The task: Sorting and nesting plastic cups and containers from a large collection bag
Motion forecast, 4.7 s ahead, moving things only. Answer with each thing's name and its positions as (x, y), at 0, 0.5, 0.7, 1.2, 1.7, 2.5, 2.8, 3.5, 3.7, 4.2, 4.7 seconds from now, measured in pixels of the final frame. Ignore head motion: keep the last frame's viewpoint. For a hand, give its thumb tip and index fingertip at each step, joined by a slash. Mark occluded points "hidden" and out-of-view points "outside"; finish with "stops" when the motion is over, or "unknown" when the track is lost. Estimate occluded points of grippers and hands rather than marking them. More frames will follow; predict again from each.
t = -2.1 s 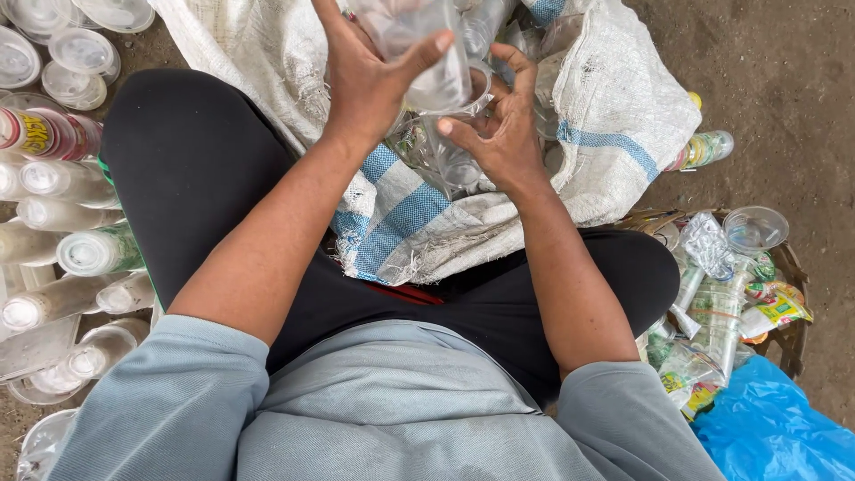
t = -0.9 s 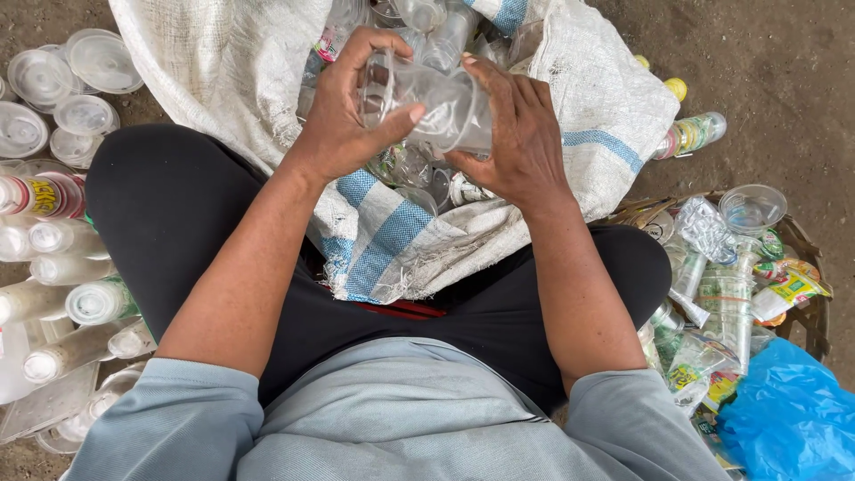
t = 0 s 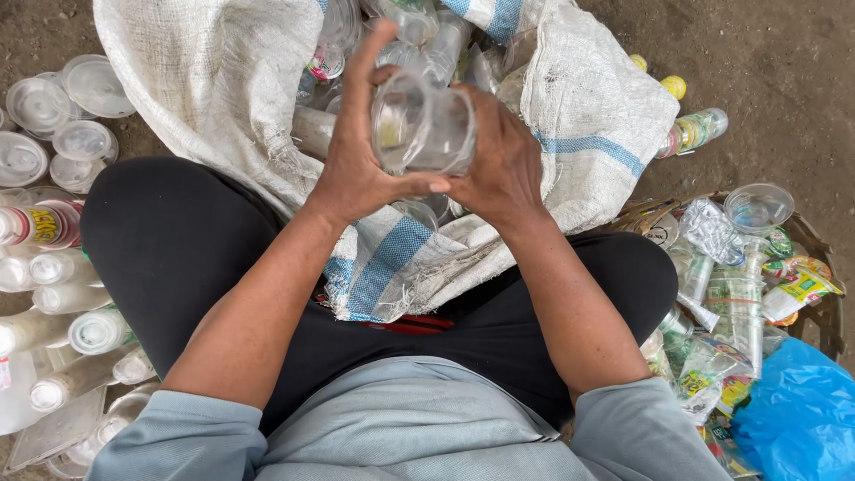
tall clear plastic cup: (417, 124) (437, 97) (436, 114) (431, 169) (412, 159) (403, 154) (401, 150) (505, 115) (479, 132) (434, 148) (434, 124)
tall clear plastic cup: (441, 131) (410, 166) (402, 160) (399, 200) (364, 161) (355, 134) (343, 124) (340, 91) (340, 98) (361, 90) (342, 104)
left hand: (456, 184)/(380, 31) (438, 173)/(439, 111) (421, 164)/(432, 133) (440, 170)/(434, 185) (399, 158)/(407, 101) (420, 159)/(430, 124) (413, 113)/(420, 110) (384, 98)/(349, 63) (301, 85)/(312, 28) (378, 99)/(336, 42) (352, 92)/(328, 49)
right hand: (409, 161)/(463, 91) (460, 144)/(496, 60) (482, 144)/(538, 56) (473, 143)/(483, 160) (456, 126)/(446, 134) (408, 187)/(422, 210) (453, 153)/(442, 163) (529, 121)/(527, 134) (487, 141)/(508, 147) (434, 167)/(438, 150) (448, 141)/(454, 147)

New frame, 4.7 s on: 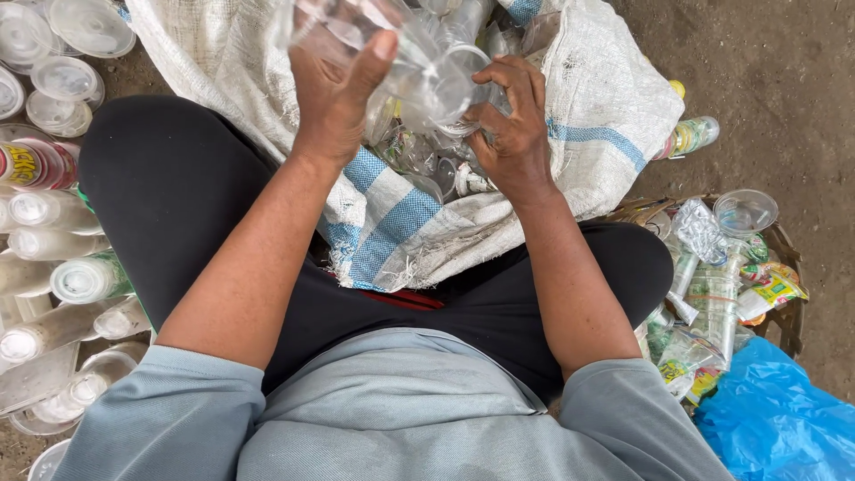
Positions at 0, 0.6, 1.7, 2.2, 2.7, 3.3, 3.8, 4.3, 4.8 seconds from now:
tall clear plastic cup: (457, 96) (451, 123) (457, 150) (441, 117) (439, 75) (449, 90) (435, 100) (464, 84) (469, 101)
tall clear plastic cup: (374, 56) (424, 99) (419, 90) (371, 63) (365, 65) (331, 35) (356, 16) (411, 36) (441, 83)
left hand: (389, 43)/outside (438, 133)/(441, 91) (435, 154)/(431, 91) (398, 101)/(382, 50) (362, 41)/outside (249, 18)/outside (388, 54)/(405, 4) (411, 57)/(387, 15) (427, 89)/(413, 30)
right hand: (463, 118)/(472, 124) (500, 110)/(474, 92) (546, 94)/(545, 78) (569, 66)/(580, 49) (493, 116)/(469, 73) (449, 156)/(472, 74) (432, 152)/(457, 81) (448, 137)/(497, 59) (472, 129)/(490, 66)

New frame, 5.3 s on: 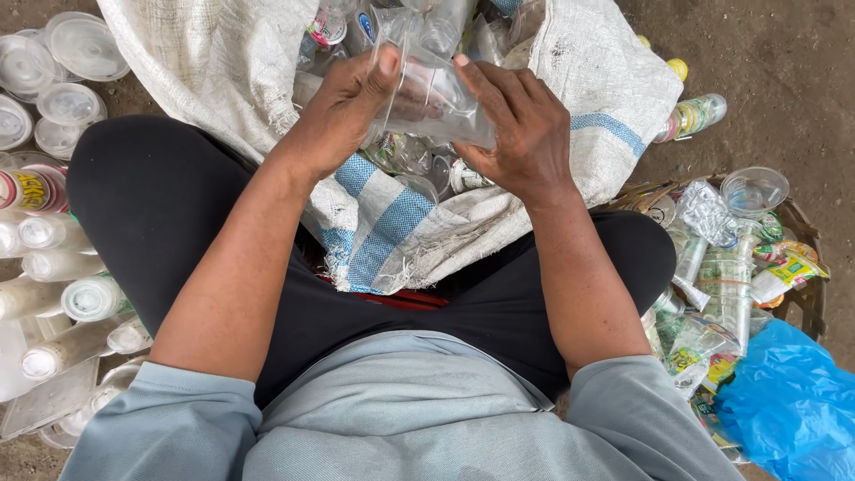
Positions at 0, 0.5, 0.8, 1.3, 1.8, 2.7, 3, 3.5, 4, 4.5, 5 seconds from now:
tall clear plastic cup: (448, 100) (441, 103) (438, 105) (435, 119) (432, 131) (455, 123) (456, 118) (457, 120) (460, 97) (446, 98) (461, 65)
tall clear plastic cup: (425, 94) (422, 97) (422, 100) (425, 118) (423, 130) (442, 124) (445, 119) (446, 121) (447, 97) (434, 97) (449, 62)
left hand: (392, 70)/(423, 90) (439, 144)/(433, 84) (446, 148)/(444, 110) (388, 81)/(415, 102) (409, 97)/(438, 113) (379, 58)/(428, 81) (426, 114)/(454, 113) (380, 62)/(401, 52) (389, 65)/(430, 83) (376, 68)/(422, 102) (340, 34)/(349, 42)
right hand: (461, 132)/(460, 65) (449, 128)/(455, 66) (442, 124)/(451, 71) (446, 139)/(441, 83) (427, 143)/(428, 95) (477, 156)/(477, 85) (531, 77)/(486, 68) (527, 82)/(494, 78) (523, 78)/(500, 55) (506, 73)/(485, 55) (538, 59)/(512, 37)

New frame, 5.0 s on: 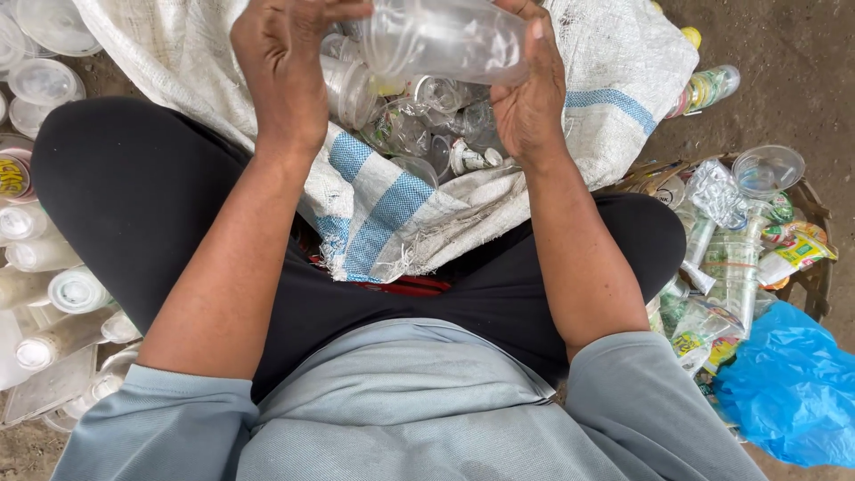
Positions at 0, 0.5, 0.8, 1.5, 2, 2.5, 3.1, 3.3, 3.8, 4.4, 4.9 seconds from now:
tall clear plastic cup: (448, 37) (366, 65) (355, 63) (264, 34) (250, 36) (269, 27) (329, 69) (288, 53) (329, 33) hidden hidden
tall clear plastic cup: (438, 35) (364, 56) (351, 53) (253, 17) (232, 15) (249, 11) (318, 59) (279, 45) (336, 33) hidden hidden
stack of clear plastic cups: hidden hidden hidden (449, 8) (452, 9) (458, 21) (435, 60) (474, 30) (475, 40) (407, 95) (336, 59)
small clear plastic cup: hidden hidden hidden hidden hidden (469, 50) (457, 93) (495, 80) (508, 93) (460, 153) (489, 114)
clear wide-rimmed plastic cup: hidden hidden hidden hidden hidden (473, 41) (456, 77) (493, 52) (498, 59) (438, 116) (386, 73)
bent white plastic straw: hidden hidden hidden hidden hidden hidden hidden hidden hidden (446, 139) (393, 83)
left hand: (316, 7)/(329, 16) (399, 68)/outside (408, 75)/(340, 17) (338, 53)/outside (320, 65)/outside (340, 54)/outside (366, 103)/(331, 29) (341, 60)/(254, 21) (347, 67)/outside (417, 155)/(377, 16) (349, 84)/outside
right hand: (536, 29)/(508, 5) (397, 126)/(378, 76) (356, 138)/(382, 73) (433, 37)/(466, 4) outside (488, 91)/(493, 21) (478, 123)/(474, 53) (503, 104)/(516, 32) (511, 106)/(530, 29) (490, 139)/(466, 97) (535, 105)/(516, 71)

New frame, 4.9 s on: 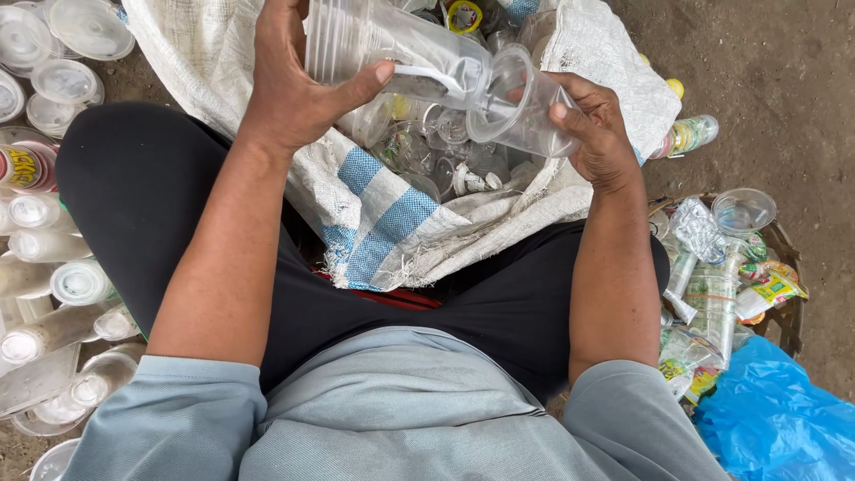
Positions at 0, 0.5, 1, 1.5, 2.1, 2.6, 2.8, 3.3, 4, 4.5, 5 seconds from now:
stack of clear plastic cups: (381, 47) (390, 46) (416, 83) (373, 59) (398, 104) (396, 85) (403, 94) (408, 99) (410, 110) (410, 108) (398, 93)
small clear plastic cup: (524, 107) (508, 118) (481, 151) stops
clear wide-rimmed plastic cup: (425, 64) (426, 55) (470, 97) (519, 83) (473, 87) (466, 89) (469, 109) (467, 124) (470, 117) (455, 122) (455, 122)
bent white plastic straw: (430, 75) (446, 84) (461, 92) (498, 84) (461, 98) (468, 68) (469, 70) (473, 73) (477, 78) (474, 78) (533, 49)
left hand: (388, 72)/outside (399, 49)/outside (402, 52)/(392, 29) (347, 19)/outside (451, 132)/(446, 71) (424, 93)/(432, 47) (428, 100)/(442, 61) (429, 124)/(439, 84) (441, 142)/(464, 62) (440, 142)/(442, 80) (440, 109)/(411, 52)
right hand: (552, 113)/(536, 82) (524, 116)/(513, 88) (448, 149)/(479, 49) (514, 115)/(528, 52) (448, 114)/(464, 68) (471, 99)/(471, 89) (458, 106)/(448, 110) (469, 99)/(474, 103) (512, 66)/(518, 73) (549, 55)/(540, 56) (613, 43)/(600, 43)

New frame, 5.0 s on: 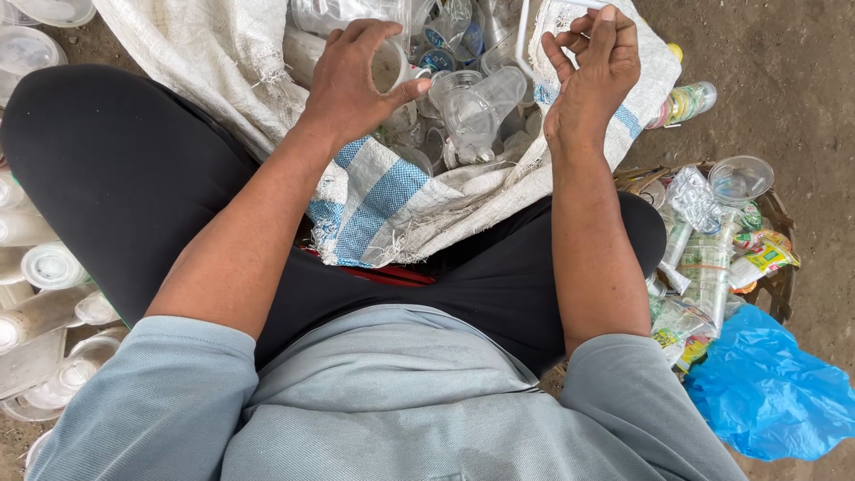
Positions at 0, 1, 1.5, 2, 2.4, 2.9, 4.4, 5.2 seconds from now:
stack of clear plastic cups: (385, 73) (393, 54) stops
clear wide-rimmed plastic cup: (454, 96) (454, 96) (454, 96) (454, 96) (437, 104) (425, 78) (361, 115) (332, 115)
bent white plastic straw: (525, 27) (319, 136) (238, 179) (160, 342) hidden hidden hidden hidden
left hand: (429, 90)/(398, 29) (322, 68)/(298, 66) (213, 209)/(200, 214) (131, 363)/(113, 351) (246, 145)/(199, 100) (457, 135)/(445, 30) (447, 148)/(419, 110) (466, 162)/(424, 114)
right hand: (607, 20)/(593, 22) (631, 6)/outside (713, 6)/outside (468, 85)/(468, 60) (500, 77)/(493, 52) (463, 97)/(461, 95) (474, 126)/(497, 121) (507, 123)/(513, 115)

